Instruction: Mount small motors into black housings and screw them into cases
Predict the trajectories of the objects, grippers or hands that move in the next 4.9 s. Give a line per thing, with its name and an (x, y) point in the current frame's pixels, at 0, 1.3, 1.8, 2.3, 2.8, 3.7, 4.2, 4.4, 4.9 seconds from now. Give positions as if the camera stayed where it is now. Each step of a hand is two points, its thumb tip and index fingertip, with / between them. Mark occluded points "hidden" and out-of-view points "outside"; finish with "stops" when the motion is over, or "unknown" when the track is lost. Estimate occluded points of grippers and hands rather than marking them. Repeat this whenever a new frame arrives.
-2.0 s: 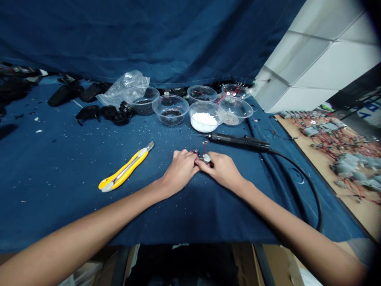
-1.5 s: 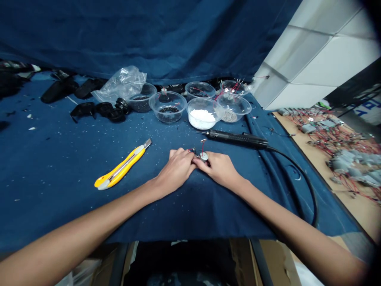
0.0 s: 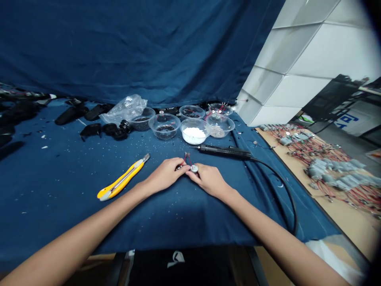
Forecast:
small silver motor with red wires: (194, 168) (194, 171) (192, 172) hidden hidden hidden (186, 178) (184, 176) (181, 171)
left hand: (189, 166)/(185, 169) (202, 159)/(206, 164) (199, 165)/(203, 165) (200, 168)/(199, 171) (197, 166)/(192, 171) (194, 163)/(193, 164) (196, 161)/(189, 162) (196, 161)/(191, 165) (196, 168)/(196, 173)
right hand: (187, 172)/(194, 176) (208, 154)/(207, 152) (212, 151)/(209, 150) (211, 152)/(208, 149) (195, 149)/(193, 166) (185, 154)/(179, 164) (182, 153)/(175, 156) (184, 152)/(176, 156) (197, 151)/(187, 153)

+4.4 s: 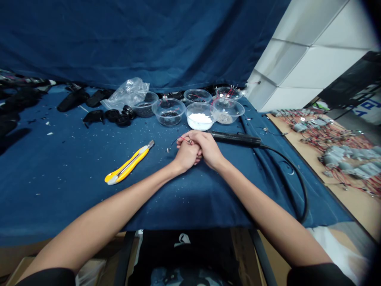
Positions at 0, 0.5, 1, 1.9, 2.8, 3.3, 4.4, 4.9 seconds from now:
small silver motor with red wires: (190, 161) (187, 157) (184, 154) (183, 152) (186, 152) (186, 153) (191, 140) (191, 139)
round black motor housing: (123, 121) (123, 121) (123, 121) (123, 121) (123, 121) (123, 121) (177, 132) (179, 143)
left hand: (202, 147)/(197, 150) (202, 154)/(203, 159) (189, 158)/(191, 147) (173, 113)/(173, 116) (171, 111)/(170, 114) (128, 96)/(121, 100) (174, 128)/(178, 127) (178, 132)/(185, 141)
right hand: (190, 137)/(182, 141) (204, 135)/(194, 137) (235, 145)/(236, 134) (184, 158)/(183, 149) (189, 156)/(187, 151) (190, 156)/(187, 152) (191, 145)/(190, 137) (194, 145)/(189, 136)

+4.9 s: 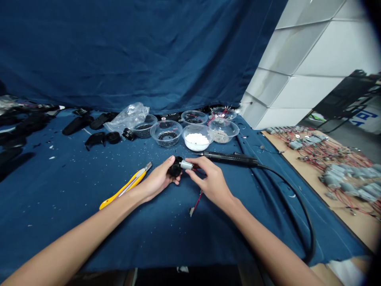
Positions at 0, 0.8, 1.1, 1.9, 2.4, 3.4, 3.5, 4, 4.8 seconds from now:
small silver motor with red wires: (186, 165) (183, 170) (183, 170) (182, 173) (174, 174) (173, 177) (174, 178) (174, 177) (177, 180)
round black motor housing: (176, 168) (174, 171) (174, 172) (176, 172) (169, 174) (167, 176) (168, 177) (168, 177) (174, 175)
left hand: (174, 157)/(182, 165) (173, 159)/(179, 176) (172, 159)/(178, 179) (175, 161)/(180, 175) (169, 159)/(182, 174) (170, 162)/(174, 175) (170, 163)/(173, 175) (168, 162)/(173, 172) (171, 159)/(178, 179)
right hand: (189, 171)/(185, 161) (187, 174)/(181, 165) (186, 176)/(185, 166) (182, 178)/(180, 172) (214, 154)/(198, 156) (173, 181)/(166, 171) (173, 182)/(166, 171) (172, 183)/(166, 172) (178, 181)/(177, 165)

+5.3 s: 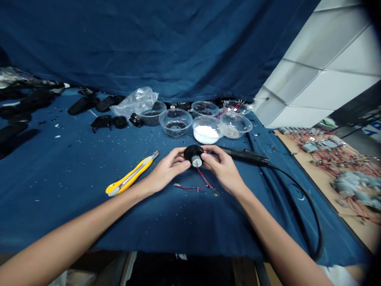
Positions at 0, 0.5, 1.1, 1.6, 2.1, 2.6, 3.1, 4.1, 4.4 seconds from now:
small silver motor with red wires: (196, 161) (193, 162) (192, 162) (195, 164) (193, 176) (192, 180) hidden hidden (191, 165)
round black motor housing: (194, 154) (192, 155) (190, 155) (188, 159) (183, 170) (182, 173) (185, 171) (190, 177) (188, 158)
left hand: (190, 162)/(191, 151) (193, 167)/(191, 153) (192, 166)/(189, 154) (190, 168)/(187, 157) (191, 174)/(192, 164) (189, 179)/(191, 168) (197, 185)/(196, 150) (200, 192)/(194, 158) (192, 174)/(188, 155)
right hand: (201, 155)/(200, 150) (196, 167)/(196, 150) (195, 165)/(195, 150) (190, 170)/(190, 165) (190, 179)/(191, 183) (187, 185)/(187, 188) (188, 178)/(186, 168) (184, 179)/(185, 181) (192, 162)/(187, 172)

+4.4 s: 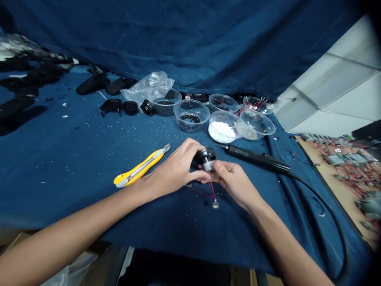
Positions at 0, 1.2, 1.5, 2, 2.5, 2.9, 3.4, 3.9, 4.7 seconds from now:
small silver motor with red wires: (208, 165) (217, 166) (208, 156) (205, 154) stops
round black motor housing: (205, 156) (211, 174) (203, 162) stops
black corded electric screwdriver: (257, 160) (257, 160) (257, 160) (256, 158) (301, 157) (292, 152) (293, 155) (278, 156) (268, 156)
left hand: (211, 175)/(207, 154) (222, 165)/(215, 173) (210, 155)/(195, 154) (188, 128)/(188, 124) (189, 122)/(187, 124) (190, 122)/(189, 124) (208, 109)/(206, 110) (211, 136)/(205, 132) (219, 148)/(208, 146)
right hand: (212, 162)/(203, 172) (217, 165)/(213, 170) (219, 156)/(220, 162) (253, 149)/(243, 159) (294, 148)/(289, 151) (295, 144)/(286, 146) (297, 146)/(287, 149) (283, 147)/(274, 149) (276, 149)/(267, 153)

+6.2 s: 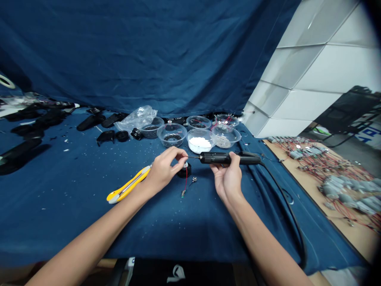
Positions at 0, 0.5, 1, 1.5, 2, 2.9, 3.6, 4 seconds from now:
small silver motor with red wires: (185, 165) (185, 166) hidden hidden hidden hidden (190, 176) (190, 179)
round black motor housing: (184, 171) (183, 170) (185, 161) (202, 175) (203, 181) (202, 183) (189, 180) (189, 183)
black corded electric screwdriver: (231, 159) (268, 160) (268, 162) (295, 163) (292, 162) (290, 166) (281, 158) (265, 157)
tiny black screw: (188, 156) (209, 165) (214, 169) (209, 176) hidden hidden hidden hidden
left hand: (185, 159)/(186, 159) (179, 180)/(185, 177) (194, 151)/(192, 159) (200, 170)/(206, 163) (202, 174)/(206, 168) (203, 176)/(205, 171) (194, 195)/(199, 182) (175, 146)/(177, 144)
right hand: (231, 152)/(228, 156) (270, 154)/(263, 155) (270, 153)/(268, 154) (319, 157)/(284, 151) (297, 158)/(271, 152) (294, 166)/(269, 157) (304, 147)/(280, 150) (282, 147)/(264, 150)

